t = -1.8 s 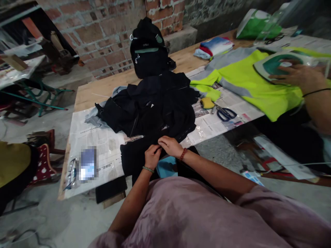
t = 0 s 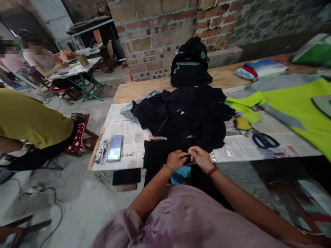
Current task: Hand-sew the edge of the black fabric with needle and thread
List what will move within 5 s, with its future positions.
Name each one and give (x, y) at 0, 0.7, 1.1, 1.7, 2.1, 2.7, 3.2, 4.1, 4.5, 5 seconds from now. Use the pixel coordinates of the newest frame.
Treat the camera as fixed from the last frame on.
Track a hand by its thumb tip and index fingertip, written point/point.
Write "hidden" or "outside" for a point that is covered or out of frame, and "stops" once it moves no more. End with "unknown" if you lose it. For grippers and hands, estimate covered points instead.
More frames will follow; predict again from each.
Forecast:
sewing needle with thread: (189, 154) (190, 144) (195, 136) (214, 105) (219, 96) (233, 115) (258, 115) (248, 117) (244, 113) (246, 97)
left hand: (186, 157)/(190, 155) (185, 157)/(189, 156) (184, 155)/(187, 154) (185, 154)/(186, 154) (186, 154)/(187, 155) (178, 150)/(183, 144) (188, 154)/(185, 157) (172, 156)/(171, 158) (178, 160)/(176, 160) (174, 151)/(176, 147)
right hand: (188, 150)/(188, 151) (192, 138)/(194, 139) (194, 130)/(194, 130) (211, 96)/(209, 97) (219, 82)/(219, 84) (235, 104)/(238, 105) (266, 106)/(268, 107) (257, 108)/(261, 109) (256, 105)/(259, 104) (261, 80)/(264, 84)

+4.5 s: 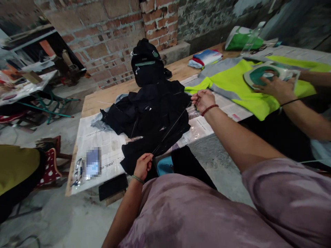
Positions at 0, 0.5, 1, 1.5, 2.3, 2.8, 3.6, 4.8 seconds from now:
sewing needle with thread: (193, 101) (186, 88) (195, 78) (224, 47) (250, 25) (238, 36) (177, 128) (179, 129)
left hand: (153, 155)/(153, 156) (147, 148)/(149, 145) (155, 144)/(158, 143) (153, 146)/(155, 144) (153, 146)/(155, 145) (153, 146)/(154, 144) (144, 144)/(147, 142) (160, 150)/(160, 147)
right hand: (198, 92)/(200, 91) (190, 73)/(193, 76) (200, 64)/(202, 65) (237, 27)/(241, 22) (265, 6)/outside (241, 28)/(245, 24) (179, 126)/(177, 126) (180, 125)/(178, 125)

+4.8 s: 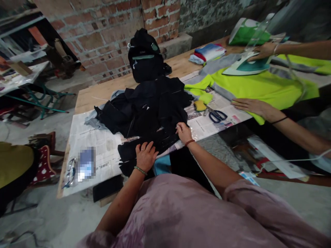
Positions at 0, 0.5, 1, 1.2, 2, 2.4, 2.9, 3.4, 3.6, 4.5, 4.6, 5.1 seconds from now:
sewing needle with thread: (177, 130) (168, 134) (174, 139) (170, 142) (171, 146) (171, 145) (171, 146) (172, 146) (172, 147) (172, 147) (172, 147) (171, 145)
left hand: (157, 152)/(156, 148) (154, 148)/(156, 146) (150, 154)/(151, 152) (150, 153)/(152, 152) (152, 153)/(153, 153) (152, 149)/(153, 148) (157, 151)/(156, 147) (161, 148)/(160, 148) (160, 149)/(160, 149) (159, 155)/(161, 153) (160, 155)/(161, 153) (156, 148)/(157, 149)
right hand: (178, 126)/(177, 126) (170, 136)/(166, 130) (175, 139)/(172, 139) (172, 144)/(169, 145) stops

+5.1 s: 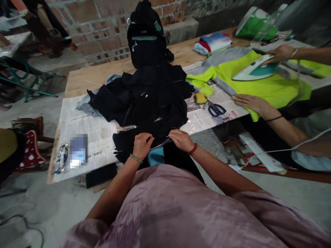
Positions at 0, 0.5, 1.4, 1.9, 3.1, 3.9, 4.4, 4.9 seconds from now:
sewing needle with thread: (168, 135) (168, 134) hidden hidden (158, 136) stops

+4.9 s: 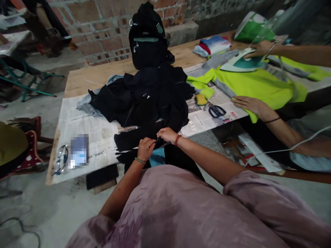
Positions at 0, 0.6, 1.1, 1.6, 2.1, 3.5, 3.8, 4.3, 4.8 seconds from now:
sewing needle with thread: (157, 137) (158, 138) (157, 138) (155, 140) (155, 138) (152, 140) stops
right hand: (157, 135)/(158, 137) (158, 135)/(157, 138) (157, 137)/(157, 138) (155, 138)/(156, 139) (156, 137)/(154, 138) (153, 139)/(152, 141) (153, 137)/(151, 140) (152, 140)/(151, 144) (152, 139)/(151, 141)

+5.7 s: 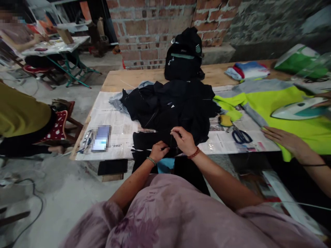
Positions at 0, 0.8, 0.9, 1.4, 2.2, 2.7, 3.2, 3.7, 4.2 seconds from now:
sewing needle with thread: (171, 134) (188, 116) (189, 116) (204, 138) (194, 150) (185, 148) (196, 163) (194, 174) (196, 176)
left hand: (169, 148)/(170, 149) (169, 146)/(169, 148) (169, 146)/(169, 147) (168, 146)/(168, 146) (178, 143)/(181, 145) (173, 129)/(171, 130) (162, 128)/(160, 128) (157, 130)/(156, 131) (152, 133)/(152, 132)
right hand: (173, 132)/(172, 132) (188, 111)/(184, 111) (190, 109)/(187, 109) (206, 135)/(201, 135) (195, 150)/(192, 151) (187, 148)/(184, 149) (204, 164)/(200, 163) (202, 175)/(200, 174) (202, 174)/(200, 173)

